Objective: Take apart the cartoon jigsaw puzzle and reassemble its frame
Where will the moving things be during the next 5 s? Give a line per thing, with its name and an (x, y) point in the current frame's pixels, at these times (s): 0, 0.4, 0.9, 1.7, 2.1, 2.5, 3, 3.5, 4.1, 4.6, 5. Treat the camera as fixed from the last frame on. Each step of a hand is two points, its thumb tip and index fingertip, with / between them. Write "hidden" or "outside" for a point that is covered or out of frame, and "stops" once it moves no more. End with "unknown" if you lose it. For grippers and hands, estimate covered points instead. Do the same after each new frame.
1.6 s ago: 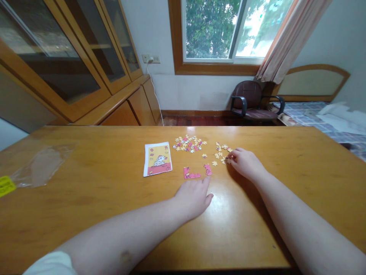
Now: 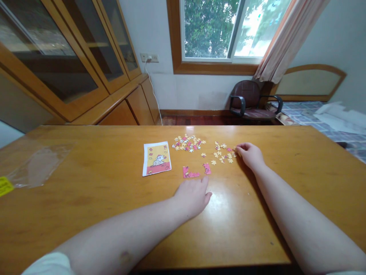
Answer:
pink puzzle piece: (230, 150) (229, 149) (231, 150) (201, 171) stops
left hand: (209, 194)/(205, 184) (209, 194)/(205, 184) (210, 196)/(205, 183) (206, 196)/(198, 176) (206, 195)/(197, 176) (205, 192)/(197, 178) (206, 192)/(199, 176) stops
right hand: (237, 148)/(236, 149) (230, 148)/(226, 148) (231, 150)/(230, 151) (202, 174)/(202, 169) (201, 176)/(201, 172) (201, 175)/(201, 173) (202, 174)/(202, 172) (206, 174)/(205, 173) (205, 174)/(205, 176) stops

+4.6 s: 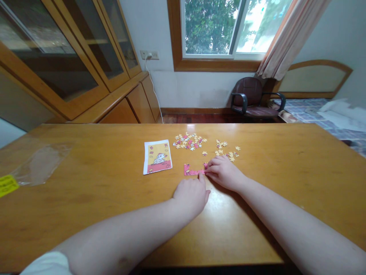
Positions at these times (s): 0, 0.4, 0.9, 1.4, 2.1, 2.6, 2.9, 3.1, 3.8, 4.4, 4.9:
left hand: (208, 192)/(201, 173) (207, 192)/(200, 173) (207, 192)/(200, 174) (207, 191)/(201, 174) (208, 189)/(199, 172) (210, 189)/(199, 173) (213, 193)/(205, 174) (213, 195)/(206, 174) (217, 200)/(209, 186) (217, 199)/(209, 188) (211, 198)/(202, 176)
right hand: (206, 173)/(205, 174) (205, 174)/(205, 175) (209, 173)/(209, 175) (208, 176)/(207, 176) (206, 175)/(205, 174) (214, 163)/(213, 164) (232, 147)/(230, 153) (233, 146)/(229, 153) (217, 160)/(210, 161) (218, 160)/(213, 158) (215, 161)/(211, 161)

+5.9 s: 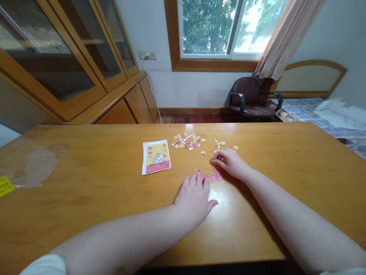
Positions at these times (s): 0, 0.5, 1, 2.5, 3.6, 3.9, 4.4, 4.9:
yellow puzzle piece: (212, 162) (203, 168) (201, 169) (196, 169) stops
left hand: (217, 202)/(207, 178) (223, 208)/(212, 183) (223, 209)/(211, 184) (223, 216)/(222, 189) stops
right hand: (214, 161)/(214, 162) (205, 167)/(202, 167) (203, 169)/(200, 169) (227, 148)/(225, 145) (231, 154)/(228, 153) (230, 153)/(230, 153) (232, 149)/(232, 151) (232, 149)/(231, 150)

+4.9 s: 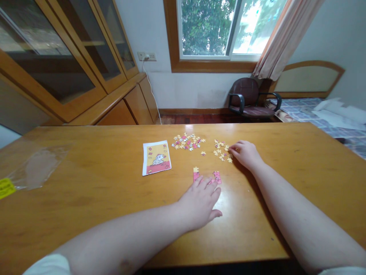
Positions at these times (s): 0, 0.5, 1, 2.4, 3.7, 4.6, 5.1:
yellow puzzle piece: (230, 149) (235, 148) (241, 147) (216, 170) (215, 170) stops
left hand: (223, 215)/(220, 190) (223, 215)/(219, 189) (223, 215)/(220, 190) (223, 214)/(220, 190) (222, 208)/(220, 185) (211, 193)/(201, 178) (211, 193)/(201, 176)
right hand: (231, 149)/(230, 150) (242, 147)/(236, 148) (247, 146)/(240, 146) (218, 168)/(218, 168) (217, 170)/(217, 171) (219, 183)/(219, 174) (219, 187)/(217, 171)

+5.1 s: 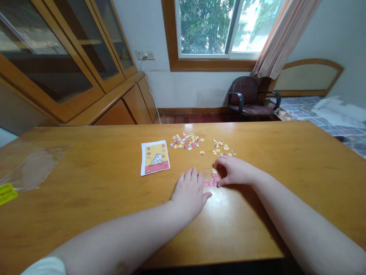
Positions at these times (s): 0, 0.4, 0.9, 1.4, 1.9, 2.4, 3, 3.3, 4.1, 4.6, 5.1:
pink puzzle piece: (210, 184) (211, 187) (213, 191) stops
yellow puzzle piece: hidden hidden hidden hidden hidden hidden hidden hidden (220, 158) (220, 158) (208, 162)
left hand: (210, 193)/(200, 176) (211, 196)/(201, 180) (212, 192)/(201, 182) (187, 159)/(185, 162) (191, 160)/(189, 165) (193, 160)/(185, 166) (194, 160)/(185, 166) (194, 159)/(185, 165) (195, 159)/(188, 166) (195, 158)/(188, 166) (196, 161)/(193, 167)
right hand: (218, 187)/(216, 170) (221, 189)/(217, 173) (224, 158)/(225, 158) (234, 145)/(231, 147) (232, 147)/(229, 147) (226, 147)/(223, 145) (220, 151)/(218, 147) (223, 150)/(215, 146) (222, 151)/(218, 149) (217, 157)/(213, 156) (210, 163)/(210, 163)

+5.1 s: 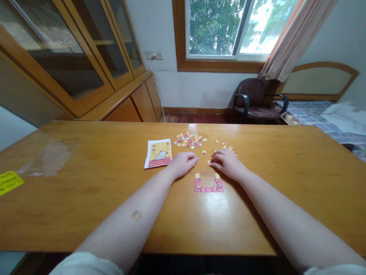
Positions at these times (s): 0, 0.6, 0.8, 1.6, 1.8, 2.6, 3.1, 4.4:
yellow puzzle piece: (209, 162) (207, 162) (207, 162) (203, 160) (203, 159) hidden hidden (199, 170)
left hand: (198, 159)/(195, 165) (201, 167)/(205, 165) (200, 167)/(204, 165) (199, 165)/(203, 162) (199, 164)/(202, 161) (199, 166)/(202, 160) (198, 164)/(201, 161) (194, 170)/(201, 172)
right hand: (212, 163)/(211, 163) (209, 163)/(211, 164) (211, 163)/(211, 164) (210, 162)/(208, 159) (210, 162)/(206, 158) (211, 162)/(208, 160) (215, 159)/(213, 160) (220, 187)/(216, 175)

